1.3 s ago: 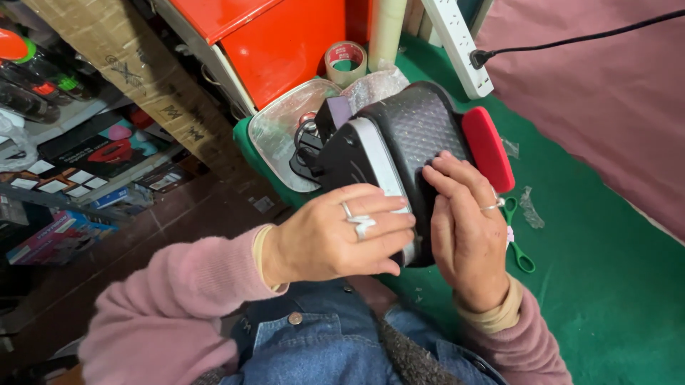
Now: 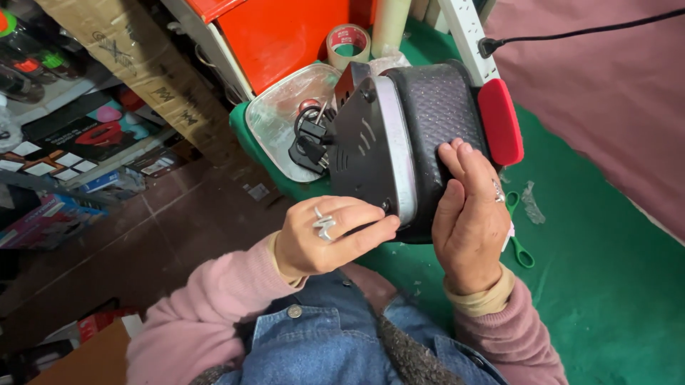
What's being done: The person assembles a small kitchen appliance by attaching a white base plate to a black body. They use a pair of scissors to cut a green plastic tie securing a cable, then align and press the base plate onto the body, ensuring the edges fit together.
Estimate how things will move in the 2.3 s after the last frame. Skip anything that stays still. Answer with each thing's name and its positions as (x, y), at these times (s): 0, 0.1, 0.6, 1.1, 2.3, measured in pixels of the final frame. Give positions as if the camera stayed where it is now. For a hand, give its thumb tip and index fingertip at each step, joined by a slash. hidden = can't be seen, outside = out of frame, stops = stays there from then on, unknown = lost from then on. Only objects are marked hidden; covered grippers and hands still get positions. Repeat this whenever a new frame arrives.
left hand: (389, 237)/(393, 225) (381, 235)/(397, 224) (393, 219)/(394, 216) (378, 230)/(405, 214) (385, 222)/(386, 222)

